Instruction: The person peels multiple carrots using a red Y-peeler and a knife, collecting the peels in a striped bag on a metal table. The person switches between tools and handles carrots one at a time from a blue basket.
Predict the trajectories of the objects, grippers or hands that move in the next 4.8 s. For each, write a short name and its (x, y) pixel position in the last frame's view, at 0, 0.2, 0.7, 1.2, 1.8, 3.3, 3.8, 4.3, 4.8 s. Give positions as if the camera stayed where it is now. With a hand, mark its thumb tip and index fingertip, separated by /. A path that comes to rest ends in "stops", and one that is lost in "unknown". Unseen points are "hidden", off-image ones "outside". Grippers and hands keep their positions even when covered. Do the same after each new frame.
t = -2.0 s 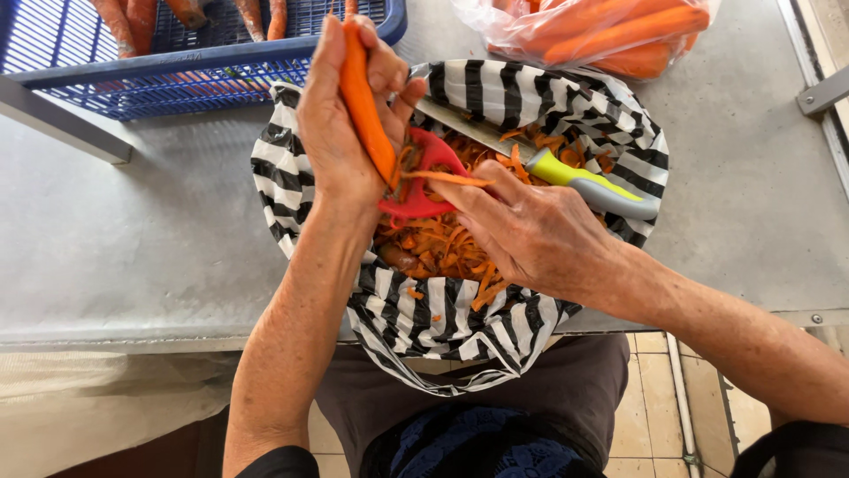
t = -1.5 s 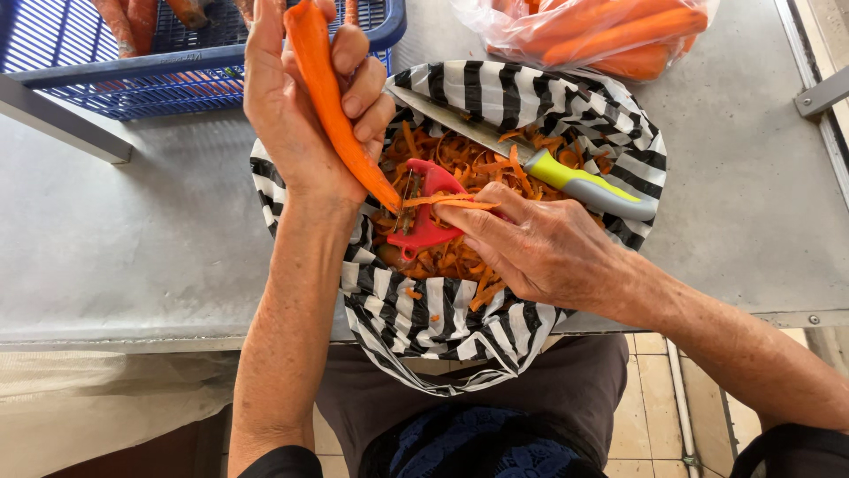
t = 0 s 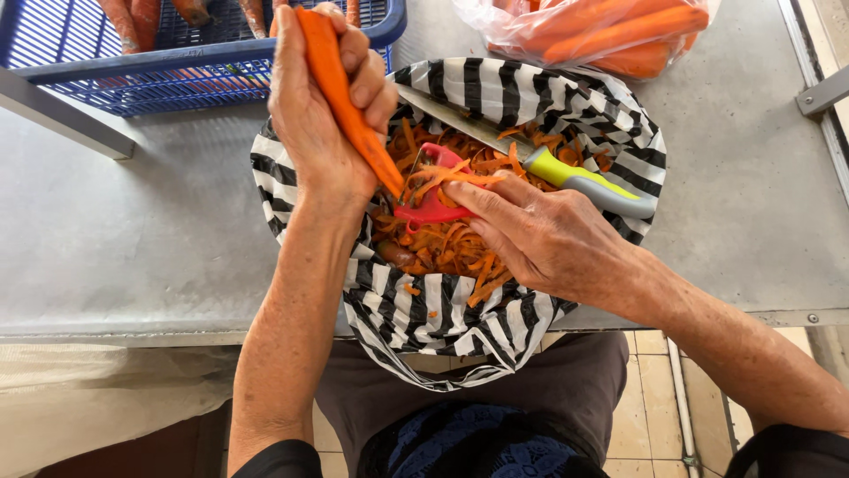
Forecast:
peeled orange carrot: (342, 106) (301, 95) (412, 133) (346, 107) (344, 122) (320, 115) (424, 143) (342, 114) (350, 121)
red Y-peeler: (462, 202) (467, 220) (474, 174) (469, 204) (475, 230) (453, 235) (474, 167) (464, 225) (505, 180)
left hand: (266, 14)/(327, 32) (222, 1)/(289, 20) (379, 45)/(426, 58) (287, 16)/(340, 33) (268, 11)/(335, 42) outside/(299, 46) (378, 47)/(420, 73) (264, 1)/(323, 48) (277, 7)/(326, 41)
right hand: (476, 230)/(452, 186) (482, 236)/(454, 194) (477, 204)/(462, 156) (482, 229)/(453, 192) (488, 246)/(457, 204) (468, 253)/(446, 211) (482, 203)/(472, 156) (478, 241)/(454, 204) (515, 208)/(494, 175)

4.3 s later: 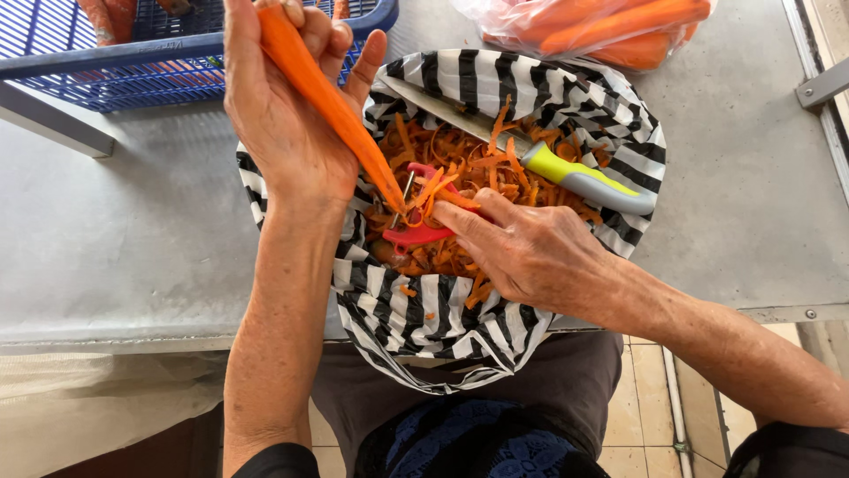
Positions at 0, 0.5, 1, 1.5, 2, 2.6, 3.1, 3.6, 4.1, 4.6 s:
peeled orange carrot: (329, 106) (338, 113) (415, 144) (322, 106) (362, 105) (373, 99) (378, 103) (327, 94) (349, 91) (294, 89)
red Y-peeler: (459, 220) (499, 173) (476, 169) (469, 216) (456, 208) (476, 173) (455, 149) (462, 161) (452, 173) (445, 200)
left hand: outside/(308, 35) outside/(311, 27) (385, 48)/(418, 72) outside/(283, 31) (277, 7)/(325, 28) (315, 14)/(372, 46) (318, 15)/(370, 49) outside/(311, 34) (284, 4)/(342, 40) outside/(273, 28)
right hand: (474, 237)/(448, 198) (511, 202)/(490, 168) (480, 200)/(465, 157) (476, 235)/(452, 200) (468, 233)/(442, 191) (478, 200)/(461, 156) (459, 187)/(441, 136) (471, 195)/(451, 145) (457, 202)/(439, 155) (456, 223)/(435, 182)

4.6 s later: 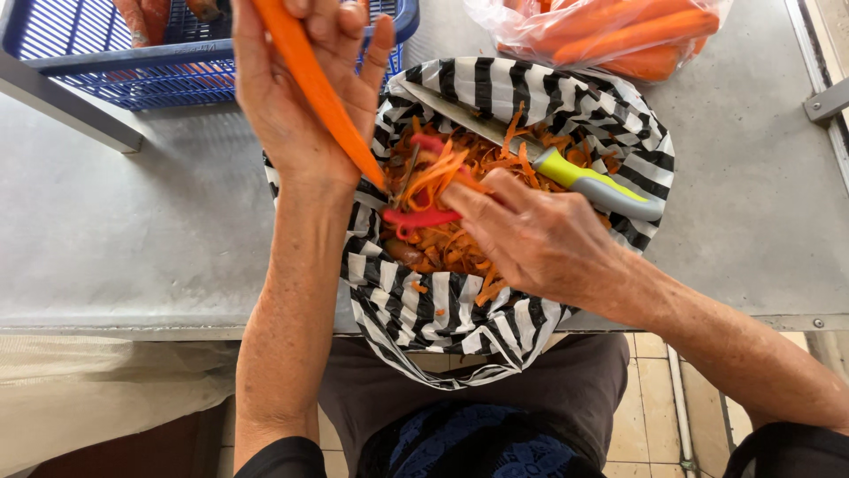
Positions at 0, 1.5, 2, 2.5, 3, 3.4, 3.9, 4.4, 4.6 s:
peeled orange carrot: (318, 90) (345, 89) (354, 105) (391, 109) (402, 105) (412, 107) (438, 125) (430, 148) (413, 172)
red Y-peeler: (459, 199) (460, 183) (492, 181) (529, 187) (646, 98) (674, 112) (701, 127) stops
knife with green and grey handle: (535, 155) (535, 155) (535, 155) (535, 155) (535, 155) (535, 155) (552, 155) (567, 148) (561, 137)
left hand: outside/(302, 33) (270, 20)/(324, 30) (277, 3)/(341, 38) (342, 6)/(406, 36) (358, 12)/(412, 34) (398, 30)/(431, 36) (448, 93)/(476, 94) (428, 49)/(485, 94) (405, 83)/(456, 132)
right hand: (468, 223)/(449, 182) (464, 212)/(447, 171) (500, 207)/(483, 159) (536, 183)/(488, 124) (643, 111)/(622, 69) (667, 111)/(653, 81) (595, 189)/(553, 129) (570, 180)/(544, 122) (571, 174)/(543, 118)

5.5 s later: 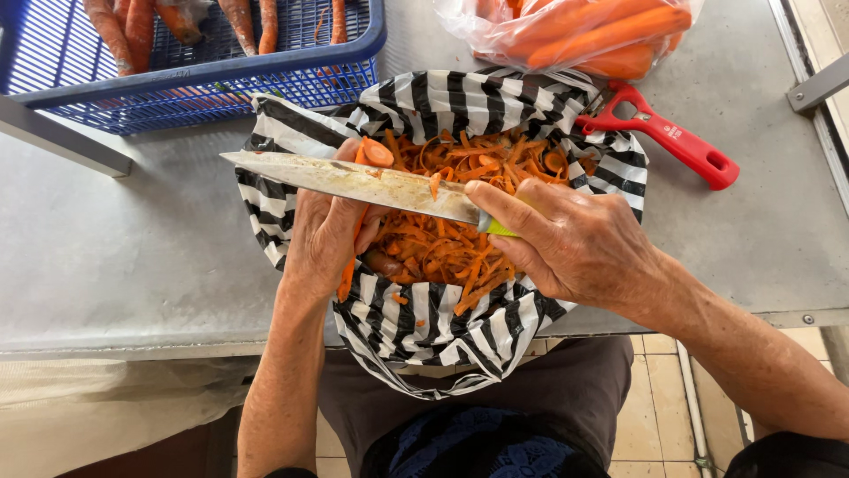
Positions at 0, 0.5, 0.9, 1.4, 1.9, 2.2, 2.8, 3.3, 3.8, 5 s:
peeled orange carrot: (358, 223) (382, 227) (394, 233) (445, 256) (359, 231) (356, 222) (367, 223) (396, 235) (415, 245) (314, 266)
knife with green and grey handle: (462, 207) (461, 206) (461, 212) (462, 194) (465, 189) (468, 191) (481, 150) (463, 190) (486, 197) (479, 201)
left hand: (358, 171)/(394, 164) (397, 186)/(416, 201) (412, 200)/(426, 203) (437, 231)/(458, 254) (339, 154)/(390, 180) (329, 152)/(385, 179) (357, 145)/(393, 187) (393, 168)/(426, 220) (421, 177)/(452, 217) (288, 239)/(293, 218)
right hand: (496, 243)/(480, 184) (489, 242)/(477, 180) (486, 246)/(474, 183) (486, 227)/(471, 161) (493, 228)/(481, 182) (485, 223)/(464, 189) (506, 189)/(495, 138) (488, 224)/(471, 173) (521, 224)/(481, 158) (503, 236)/(463, 191)

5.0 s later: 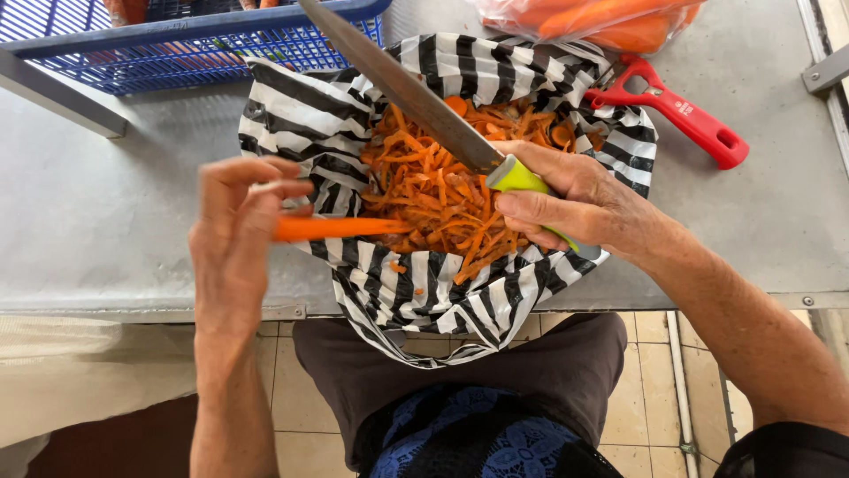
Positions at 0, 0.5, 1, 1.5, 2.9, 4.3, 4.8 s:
peeled orange carrot: (312, 228) (345, 238) (366, 206) (411, 201) (418, 219) (453, 249) (393, 238)
knife with green and grey handle: (483, 158) (468, 170) (474, 196) (493, 173) (489, 144) (493, 190) (514, 180)
left hand: (286, 199)/(291, 179) (365, 236)/(355, 222) (347, 177)/(386, 167) (397, 175)/(417, 124) (408, 188)/(421, 144) (462, 240)/(471, 224) (385, 195)/(429, 174)
right hand: (506, 200)/(467, 155) (499, 204)/(459, 157) (485, 229)/(468, 191) (498, 211)/(482, 164) (512, 192)/(500, 138) (521, 217)/(490, 172) (548, 220)/(522, 167)

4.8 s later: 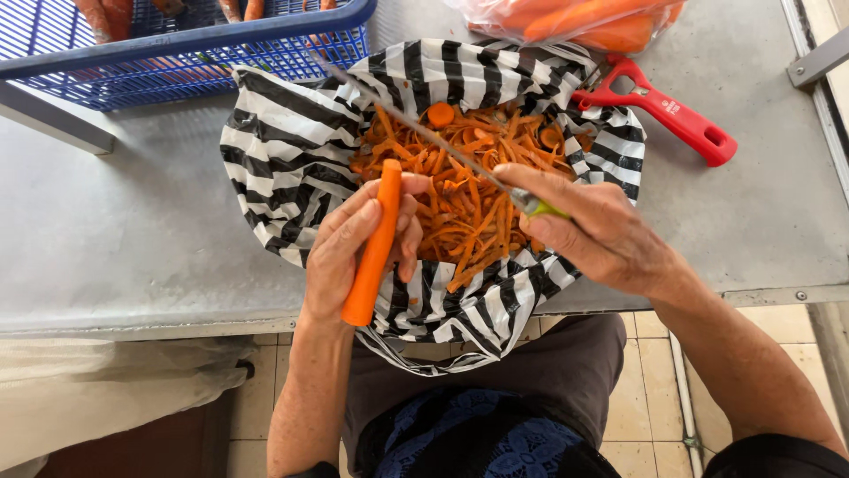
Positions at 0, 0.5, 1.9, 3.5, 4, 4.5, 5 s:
peeled orange carrot: (378, 244) (366, 241) (429, 255) hidden hidden hidden hidden
red Y-peeler: (661, 106) (661, 106) (661, 106) (661, 106) (661, 106) (672, 75) (667, 72)
knife with green and grey handle: (499, 183) (481, 218) (488, 151) (516, 152) (589, 156) stops
left hand: (368, 201)/(413, 179) (352, 190)/(379, 151) (425, 206)/(433, 181) outside outside outside (202, 4)/outside
right hand: (533, 223)/(506, 171) (495, 258)/(474, 214) (504, 199)/(496, 140) (541, 188)/(545, 126) (607, 184)/(618, 139) (686, 115)/(690, 54) (690, 111)/(674, 53)

